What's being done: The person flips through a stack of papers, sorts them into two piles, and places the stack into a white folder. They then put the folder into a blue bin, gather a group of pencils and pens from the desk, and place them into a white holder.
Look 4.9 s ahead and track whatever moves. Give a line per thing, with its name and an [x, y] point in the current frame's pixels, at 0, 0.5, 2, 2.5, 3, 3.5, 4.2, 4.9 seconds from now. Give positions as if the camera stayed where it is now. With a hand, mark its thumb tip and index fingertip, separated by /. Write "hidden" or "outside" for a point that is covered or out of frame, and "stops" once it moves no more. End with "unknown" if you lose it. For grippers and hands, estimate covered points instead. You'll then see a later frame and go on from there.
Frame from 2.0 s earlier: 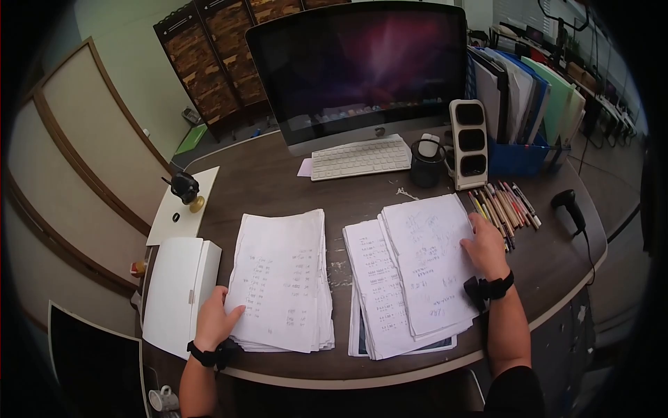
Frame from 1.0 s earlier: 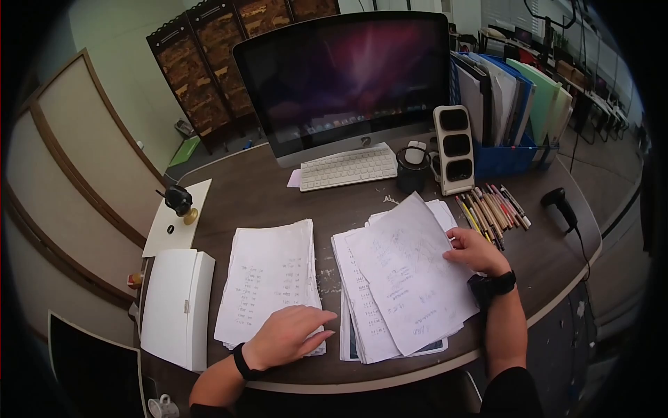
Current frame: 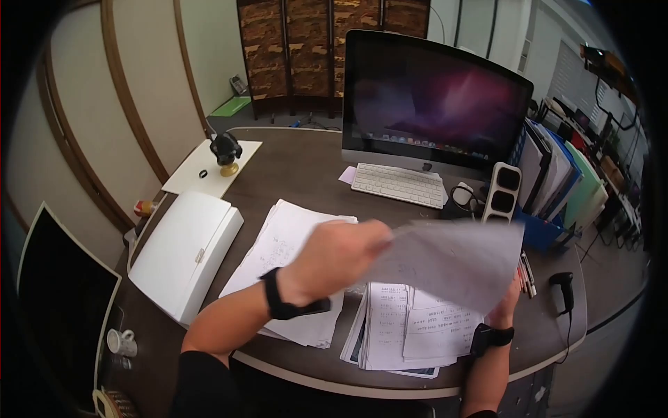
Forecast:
sheet with faint blue handwriting: [449, 261] [299, 259] stops
creased sheet with handwritten notes: [443, 324] [443, 324] [443, 294] [442, 294] [445, 291] [445, 289] [439, 288] [437, 290]
left hand: [380, 249]/[380, 241] [256, 258]/[261, 255] [352, 295]/[356, 294] [352, 295]/[356, 295] [351, 296]/[356, 295] [350, 295]/[356, 295] [350, 295]/[356, 294] [364, 322]/[375, 310]
right hand: [508, 259]/[498, 259] [467, 269]/[464, 272] [471, 291]/[480, 278] [474, 291]/[480, 280] [480, 287]/[480, 281] [479, 288]/[476, 279] [472, 287]/[477, 286] [466, 299]/[467, 284]

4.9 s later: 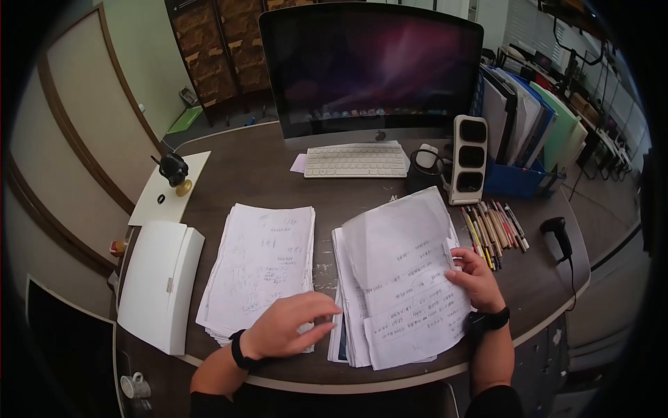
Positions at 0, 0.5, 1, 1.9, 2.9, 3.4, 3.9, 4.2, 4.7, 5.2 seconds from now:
creased sheet with handwritten notes: [407, 277] [410, 336] [412, 349] [294, 257] [271, 274] [297, 264] [297, 264] [297, 264] hidden hidden
sheet with blue SWOT diagram: hidden [431, 268] [431, 268] [431, 268] [421, 271] [423, 270] [395, 328] [412, 285] [247, 277] [256, 278]
blank sheet with blue scribble: hidden hidden hidden hidden hidden hidden [453, 244] [453, 244] [438, 277] [428, 278]
left hand: [331, 327]/[339, 312] [423, 296]/[440, 274] [414, 317]/[403, 304] [261, 274]/[266, 241] [241, 284]/[233, 250] [352, 305]/[374, 280] [411, 303]/[428, 281] [360, 270]/[358, 267] [222, 272]/[221, 264] [234, 275]/[225, 258]
right hand: [448, 275]/[447, 257] [434, 297]/[425, 282] [447, 294]/[431, 285] [467, 250]/[460, 249] [456, 262]/[460, 250] [458, 262]/[458, 255] [434, 296]/[428, 295] [468, 249]/[463, 248] [445, 272]/[457, 250] [433, 282]/[444, 253]

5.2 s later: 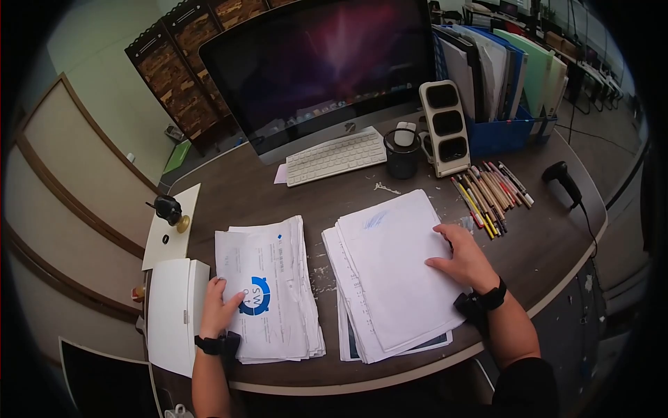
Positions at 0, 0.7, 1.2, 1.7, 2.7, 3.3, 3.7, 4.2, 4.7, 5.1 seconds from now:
blank sheet with blue scribble: [399, 270] [394, 274] [410, 243] [359, 275] [323, 284] [287, 290] hidden hidden hidden hidden
printed sheet with pie chart: hidden hidden [369, 281] [428, 255] [415, 262] [386, 257] [336, 282] [339, 281] [280, 282] [272, 292]
left hand: [240, 295]/[229, 281] [343, 334]/[340, 301] [364, 330]/[357, 296] [331, 286]/[334, 273] [304, 292]/[310, 281] [299, 286]/[313, 282] [302, 288]/[313, 278] [305, 294]/[311, 278] [233, 288]/[227, 268] [237, 289]/[217, 271]
right hand: [431, 263]/[438, 230] [432, 262]/[434, 230] [463, 223]/[461, 217] [436, 250]/[437, 234] [437, 246]/[436, 240] [430, 239]/[419, 231] [376, 268]/[369, 255] [385, 284]/[382, 281] [312, 294]/[316, 293] [305, 294]/[317, 283]

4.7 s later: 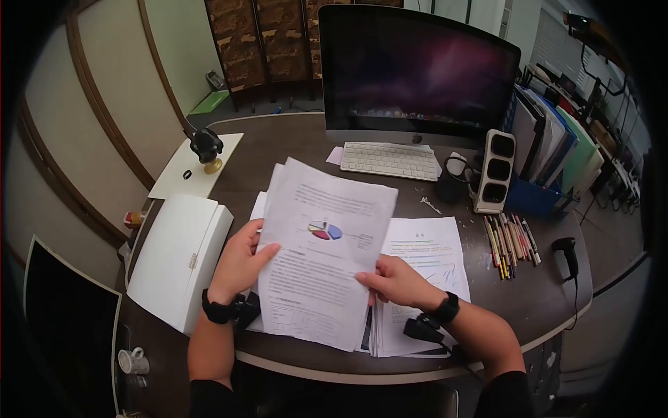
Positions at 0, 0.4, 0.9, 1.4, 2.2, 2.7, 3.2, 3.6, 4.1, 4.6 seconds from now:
printed sheet with pie chart: [324, 256] [296, 265] [297, 264] [299, 254] [275, 257] [259, 264] [253, 266] [253, 268] [280, 245] [298, 247]
thick stack of white papers: [258, 214] [258, 214] [297, 268] [300, 253] [268, 244] [254, 245] [254, 246] [257, 251] [282, 228] [301, 228]
left hand: [278, 247]/[275, 225] [260, 250]/[243, 225] [268, 250]/[263, 245] [267, 257]/[257, 226] [211, 253]/[169, 204] [217, 246]/[189, 210] [202, 239]/[183, 211] [219, 237]/[177, 202] [239, 256]/[227, 225] [269, 265]/[246, 237]
right hand: [358, 276]/[357, 277] [342, 275]/[352, 268] [340, 275]/[344, 272] [341, 262]/[346, 247] [355, 231]/[381, 172] [347, 226]/[380, 159] [339, 225]/[376, 157] [343, 217]/[355, 184] [341, 225]/[358, 179] [353, 234]/[360, 201]

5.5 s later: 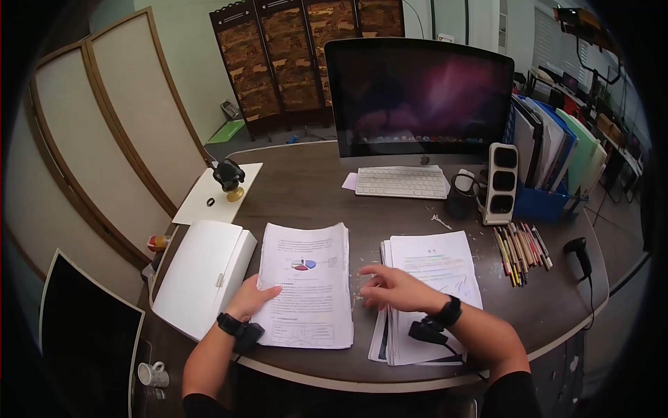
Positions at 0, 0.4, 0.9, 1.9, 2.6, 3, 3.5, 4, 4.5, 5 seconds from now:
printed sheet with pie chart: [305, 285] [315, 283] [322, 277] [322, 277] hidden hidden hidden hidden hidden hidden
thick stack of white papers: [306, 287] [317, 284] [331, 277] stops
sheet with highlighted text and red marks: [436, 284] [436, 284] [439, 290] [424, 271] [338, 271] [345, 264] stops
sheet with numbered music notation: hidden hidden hidden [472, 317] [429, 297] [429, 298] [428, 299] [437, 288] [420, 290] [424, 289]
left hand: [279, 288]/[276, 278] [288, 286]/[282, 273] [293, 286]/[274, 252] [386, 297]/[387, 284] [290, 284]/[284, 274] [291, 283]/[280, 259] [377, 359]/[385, 341] [391, 356]/[398, 337] [382, 350]/[372, 334] [360, 318]/[363, 297]
right hand: [364, 292]/[361, 274] [470, 260]/[475, 252] [468, 280]/[476, 274] [461, 281]/[456, 280] [465, 279]/[472, 266] [465, 280]/[471, 269] [467, 281]/[473, 281] [476, 267]/[480, 268] [460, 275]/[463, 276] [464, 274]/[464, 271]

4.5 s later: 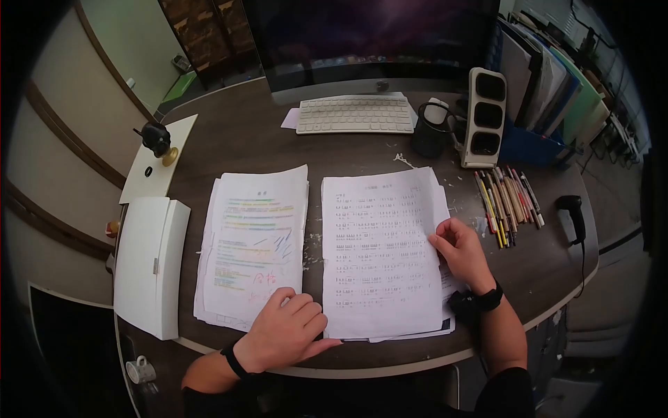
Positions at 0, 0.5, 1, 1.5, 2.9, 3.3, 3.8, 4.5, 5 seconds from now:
sheet with numbered music notation: [382, 254] [386, 251] [387, 252] [387, 252] [271, 247] [264, 251] [261, 243] stops
sheet with floor plan drawing: hidden hidden hidden hidden [381, 256] [381, 256] [381, 255] [368, 275] [335, 263]
left hand: [332, 342]/[317, 325] [300, 305]/[300, 279] [304, 315]/[301, 285] [311, 197]/[298, 160] [220, 242]/[223, 234] [219, 238]/[217, 232] [215, 245]/[208, 233] [313, 265]/[310, 228] [291, 250]/[301, 234]
right hand: [433, 237]/[437, 238] [438, 237]/[439, 233] [438, 235]/[437, 233] [436, 236]/[434, 233] [441, 237]/[447, 221] [426, 243]/[433, 222] [420, 240]/[429, 227] [426, 251]/[426, 245] [430, 236]/[437, 222]

